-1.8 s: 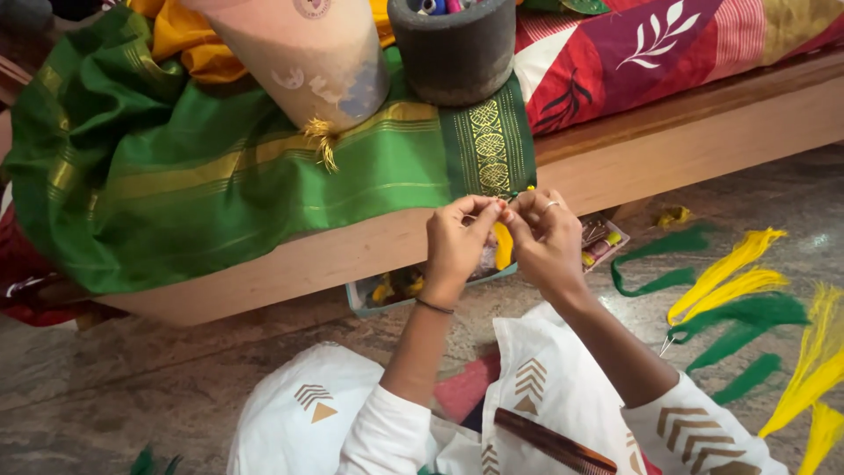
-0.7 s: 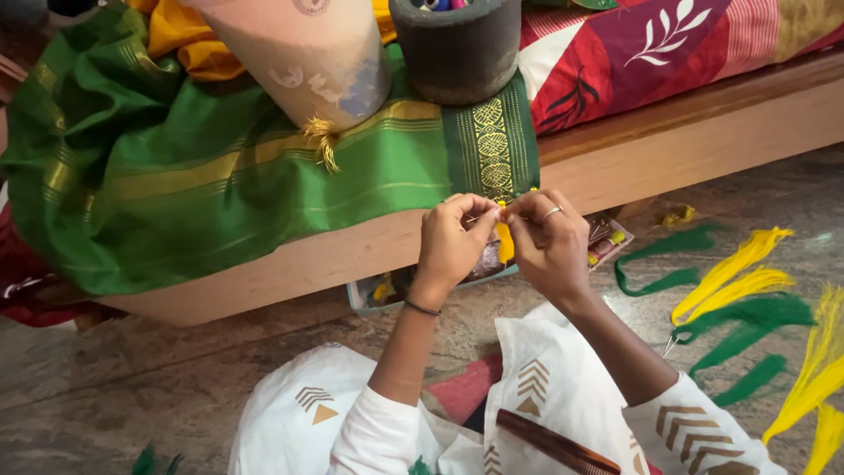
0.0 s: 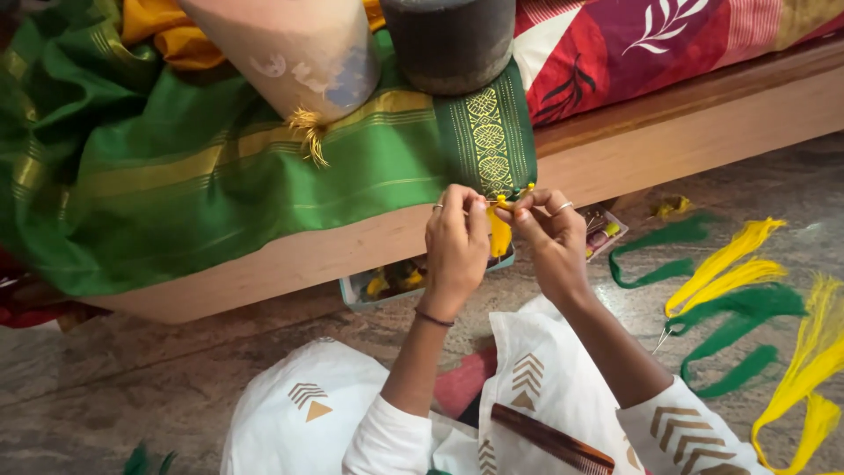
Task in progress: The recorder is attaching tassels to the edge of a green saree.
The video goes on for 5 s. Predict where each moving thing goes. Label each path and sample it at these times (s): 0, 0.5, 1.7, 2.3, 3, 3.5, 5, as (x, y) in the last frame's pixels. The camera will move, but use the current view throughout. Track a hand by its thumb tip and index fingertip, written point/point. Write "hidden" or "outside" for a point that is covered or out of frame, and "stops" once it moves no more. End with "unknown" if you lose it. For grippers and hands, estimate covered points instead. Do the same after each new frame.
short yellow thread bundle with needle: (500, 231) (510, 237) (511, 219) (513, 232) (498, 233) (505, 222) (508, 253)
black-handled scissors: hidden hidden hidden hidden hidden outside (608, 312)
brown comb: (553, 439) (553, 439) (553, 439) (553, 439) (553, 439) (537, 416) (554, 444)
left hand: (482, 199)/(479, 202) (511, 209)/(509, 201) (488, 188)/(487, 193) (504, 171)/(518, 190) (491, 196)/(481, 193) (493, 222)/(495, 221) (488, 227)/(488, 226)
right hand: (520, 209)/(520, 207) (524, 202)/(524, 190) (534, 187)/(537, 185) (530, 176)/(529, 178) (515, 212)/(518, 209) (571, 446)/(555, 432) (631, 354)/(647, 370)

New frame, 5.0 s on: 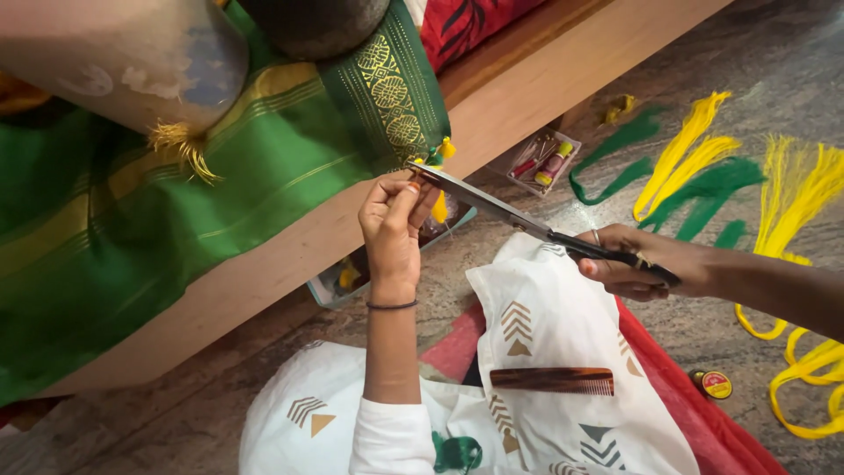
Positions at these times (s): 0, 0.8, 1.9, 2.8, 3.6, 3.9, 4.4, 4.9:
short yellow thread bundle with needle: (439, 206) (441, 202) (429, 188) (439, 208) (438, 202) (439, 210) (426, 206) (422, 217)
black-handled scissors: (547, 235) (545, 228) (569, 180) (533, 136) (534, 139) (531, 141) (607, 194) hidden
left hand: (411, 187)/(410, 186) (412, 185)/(410, 186) (412, 164)/(422, 161) (420, 175)/(438, 174) (421, 176)/(439, 176) (420, 175)/(437, 176) (406, 179)/(421, 177) (396, 196)/(410, 192)
right hand: (581, 268)/(605, 278) (578, 256)/(601, 268) (609, 225)/(632, 219) (587, 167)/(581, 126) (588, 179)/(617, 141) (585, 187)/(563, 148) (633, 242)/(641, 219) (509, 316)/(503, 281)

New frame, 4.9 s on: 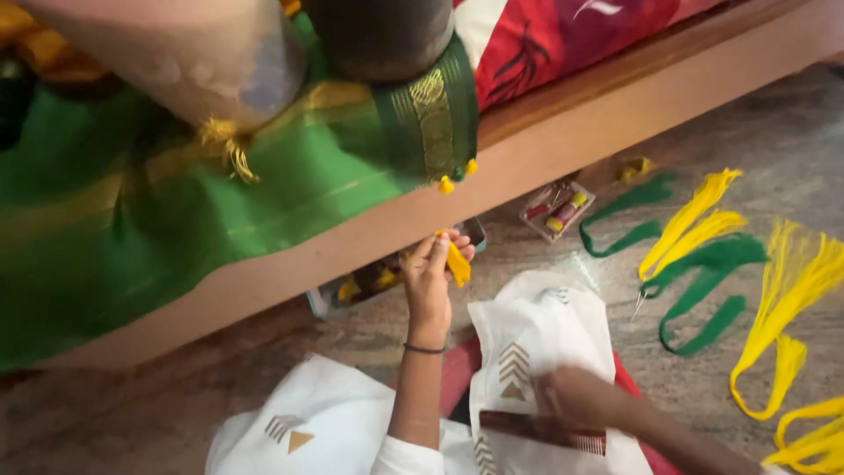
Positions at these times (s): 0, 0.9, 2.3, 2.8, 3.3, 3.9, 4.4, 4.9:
short yellow thread bundle with needle: (456, 263) (548, 366) (548, 366) (548, 366) (548, 366) (541, 339) outside outside
left hand: (439, 242)/(454, 240) (414, 268)/(409, 273) (496, 194)/(513, 185) (490, 207)/(512, 197) (531, 233)/(530, 219) (363, 336)/(367, 322) outside (297, 432)/(302, 420)
right hand: (530, 381)/(528, 342) (603, 381)/(610, 366) (517, 190)/(524, 158) (555, 182)/(544, 182) (562, 187)/(561, 187) (562, 378)/(569, 388) outside outside

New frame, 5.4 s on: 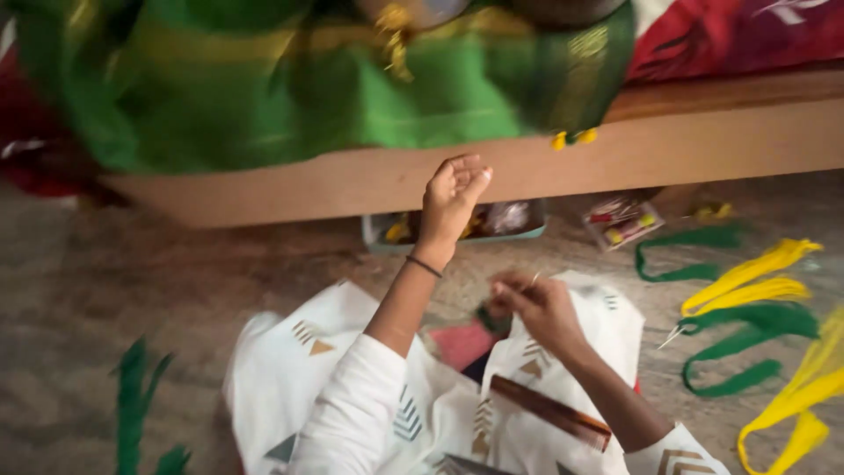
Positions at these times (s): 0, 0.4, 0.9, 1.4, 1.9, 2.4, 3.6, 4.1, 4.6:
short green thread bundle with needle: (491, 317) (503, 288) (519, 252) (536, 215) (540, 203) (535, 211) (556, 223) (560, 209) (555, 179)
left hand: (487, 176)/(484, 165) (530, 163)/(532, 163) (540, 164)/(541, 162) (534, 160)/(537, 165) (533, 164)/(530, 162) (525, 134)/(541, 146) (563, 163)/(571, 159) (555, 159)/(568, 159) (536, 142)/(562, 144)
right hand: (497, 294)/(492, 289) (541, 199)/(540, 193) (550, 184)/(550, 175) (543, 185)/(541, 175) (555, 170)/(583, 142) (544, 173)/(548, 155) (584, 129)/(587, 126) (584, 111)/(585, 106) (596, 91)/(594, 87)

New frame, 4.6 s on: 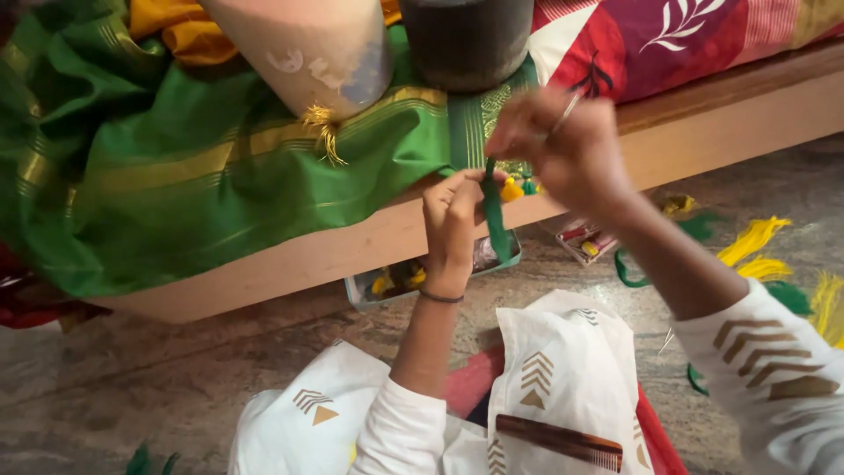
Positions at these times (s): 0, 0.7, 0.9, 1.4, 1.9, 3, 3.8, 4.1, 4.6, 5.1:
short green thread bundle with needle: (494, 215) (497, 140) (498, 143) (511, 192) (486, 238) (490, 233) (493, 231) (493, 237) (496, 230) (495, 238)
brown comb: (559, 441) (559, 441) (559, 441) (559, 441) (559, 441) (559, 441) (550, 254) (536, 219) (561, 230) (551, 250)
left hand: (472, 183)/(496, 180) (482, 195)/(502, 190) (486, 197)/(503, 191) (485, 207)/(464, 194) (483, 218)/(466, 220) (488, 204)/(492, 198) (486, 198)/(497, 202) (484, 198)/(496, 204) (491, 201)/(497, 202) (491, 200)/(501, 201)
right hand: (505, 136)/(500, 135) (529, 21)/(525, 36) (529, 22)/(524, 38) (569, 111)/(567, 110) (513, 236)/(499, 245) (525, 336)/(522, 325) (578, 279)/(552, 261) (574, 241)/(549, 213) (561, 221)/(541, 217) (557, 249)/(539, 248)

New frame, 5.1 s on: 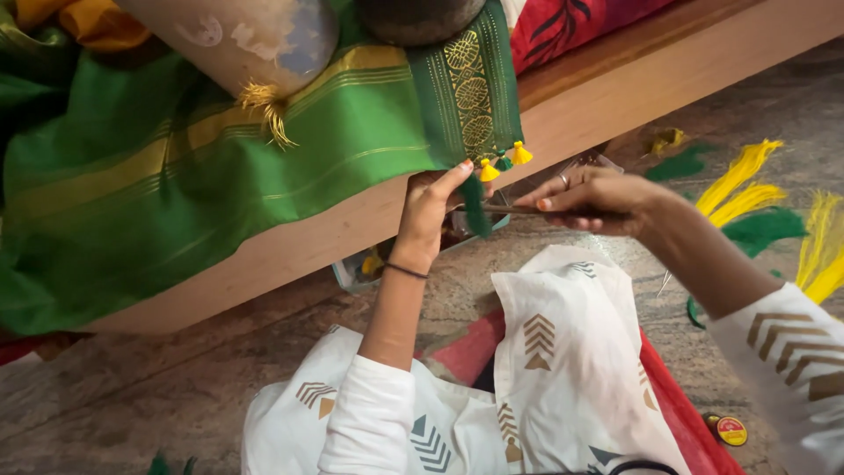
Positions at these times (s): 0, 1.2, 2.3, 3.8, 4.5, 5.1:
short green thread bundle with needle: (475, 205) hidden (489, 205) (481, 186) stops
brown comb: (534, 211) (523, 406) stops
left hand: (466, 164)/(476, 163) (476, 178)/(486, 179) (481, 178)/(487, 175) (471, 160)/(472, 159) stops
right hand: (544, 206)/(524, 207) (487, 193)/(472, 191) (326, 84)/(293, 69) outside (697, 313)/(670, 295) unknown

